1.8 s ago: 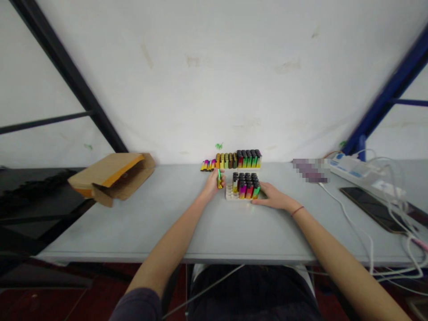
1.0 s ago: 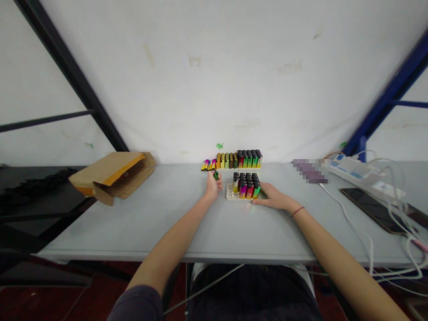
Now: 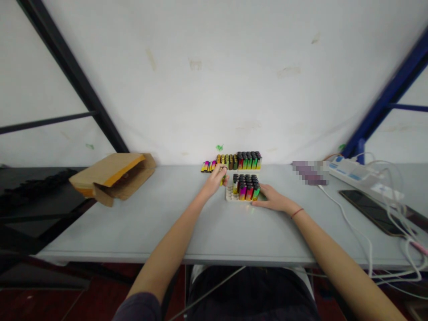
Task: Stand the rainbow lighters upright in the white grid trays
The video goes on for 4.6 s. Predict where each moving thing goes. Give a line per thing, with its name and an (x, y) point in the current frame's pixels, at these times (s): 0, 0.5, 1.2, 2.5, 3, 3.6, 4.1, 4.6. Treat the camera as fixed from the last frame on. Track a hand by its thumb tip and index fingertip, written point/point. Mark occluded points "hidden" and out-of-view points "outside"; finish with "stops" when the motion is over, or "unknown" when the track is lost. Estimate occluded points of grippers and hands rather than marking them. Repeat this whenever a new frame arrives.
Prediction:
green and yellow lighter: (223, 177) (234, 186) (236, 189) stops
silver and yellow lighter: (203, 167) (203, 167) (203, 167) hidden hidden (193, 168) (191, 178) hidden
purple and yellow lighter: (207, 166) (207, 166) (207, 166) hidden hidden (199, 168) (197, 176) hidden
blue and yellow lighter: (209, 166) (209, 166) (209, 166) hidden hidden (203, 168) (202, 178) (216, 181)
left hand: (230, 167)/(227, 171) (240, 187)/(240, 184) (236, 188)/(237, 183) (213, 171)/(210, 164) (213, 170)/(212, 163) (207, 174)/(205, 167) (209, 185)/(205, 177) (219, 184)/(215, 172)

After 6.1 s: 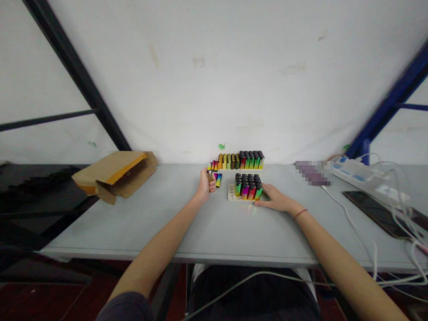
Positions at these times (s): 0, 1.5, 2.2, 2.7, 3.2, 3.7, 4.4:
silver and yellow lighter: (210, 177) (226, 178) (241, 189) stops
purple and yellow lighter: (215, 177) (215, 177) (215, 177) (215, 177) (214, 178) (215, 173) (224, 186)
left hand: (207, 165)/(211, 177) (226, 171)/(226, 176) (241, 188)/(242, 185) (231, 179)/(234, 174) (213, 180)/(215, 177) (220, 175)/(218, 171) (224, 173)/(227, 187)

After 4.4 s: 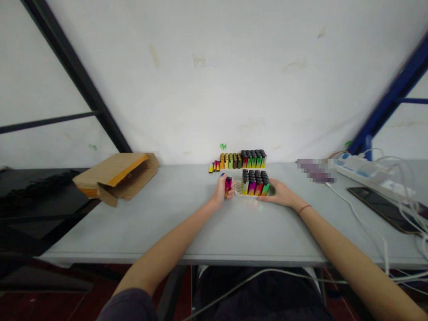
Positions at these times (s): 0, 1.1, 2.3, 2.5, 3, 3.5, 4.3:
purple and yellow lighter: (228, 185) (222, 183) (239, 178) stops
blue and yellow lighter: (223, 176) (223, 176) hidden hidden (224, 181) (215, 170) (216, 179)
left hand: (227, 172)/(231, 186) (220, 176)/(223, 185) (236, 180)/(240, 172) (225, 175)/(227, 168) (223, 184)/(222, 182) (222, 166)/(221, 170) (213, 172)/(216, 181)

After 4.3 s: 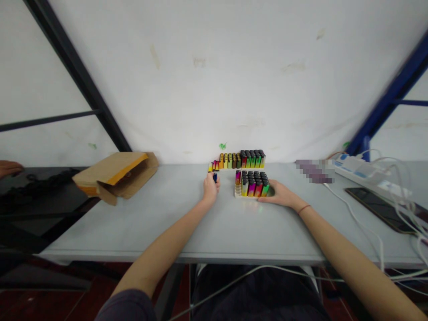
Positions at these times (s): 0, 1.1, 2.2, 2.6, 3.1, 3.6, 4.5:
blue and yellow lighter: (215, 178) (227, 176) (242, 179) stops
gold and yellow lighter: (210, 168) (210, 168) hidden hidden hidden (207, 172) (207, 176)
red and yellow lighter: (217, 166) (217, 166) hidden hidden hidden (216, 172) (218, 179)
purple and yellow lighter: (214, 166) (214, 166) (214, 166) (215, 163) (214, 166) (212, 171) (213, 177)
left hand: (212, 172)/(215, 180) (230, 171)/(229, 174) (224, 169)/(226, 164) (221, 170)/(217, 163) (219, 173)/(215, 166) (220, 178)/(219, 174) (206, 179)/(207, 178)

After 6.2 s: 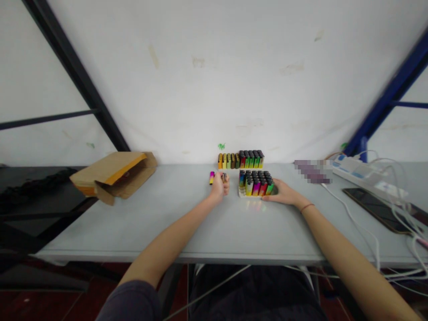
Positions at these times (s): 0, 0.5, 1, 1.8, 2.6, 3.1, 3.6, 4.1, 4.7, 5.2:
gold and yellow lighter: (224, 179) (226, 180) (229, 182) (241, 183) stops
red and yellow lighter: (217, 179) (217, 179) (217, 179) (217, 179) (217, 180) (221, 171) (225, 179) stops
left hand: (223, 171)/(224, 180) (225, 169)/(226, 181) (228, 169)/(231, 178) (242, 180)/(242, 176) (220, 178)/(216, 178) (224, 173)/(224, 172) (221, 161)/(228, 178) (225, 169)/(228, 179) (228, 172)/(230, 179) (227, 173)/(228, 177)

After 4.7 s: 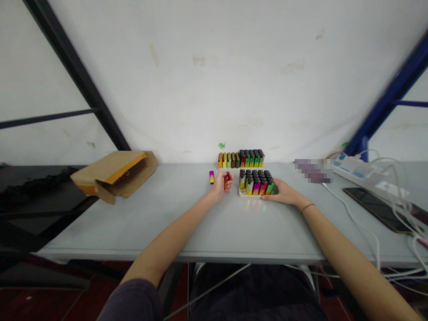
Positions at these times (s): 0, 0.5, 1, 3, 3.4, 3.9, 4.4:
red and yellow lighter: (227, 181) (227, 181) (227, 181) (243, 185) stops
purple and yellow lighter: (211, 177) (211, 177) (211, 177) (211, 174) (220, 170) (225, 175) (223, 179)
left hand: (229, 171)/(230, 178) (227, 172)/(229, 176) (228, 169)/(227, 174) (216, 174)/(209, 176) (218, 169)/(220, 175) (222, 164)/(227, 172) (220, 168)/(224, 179)

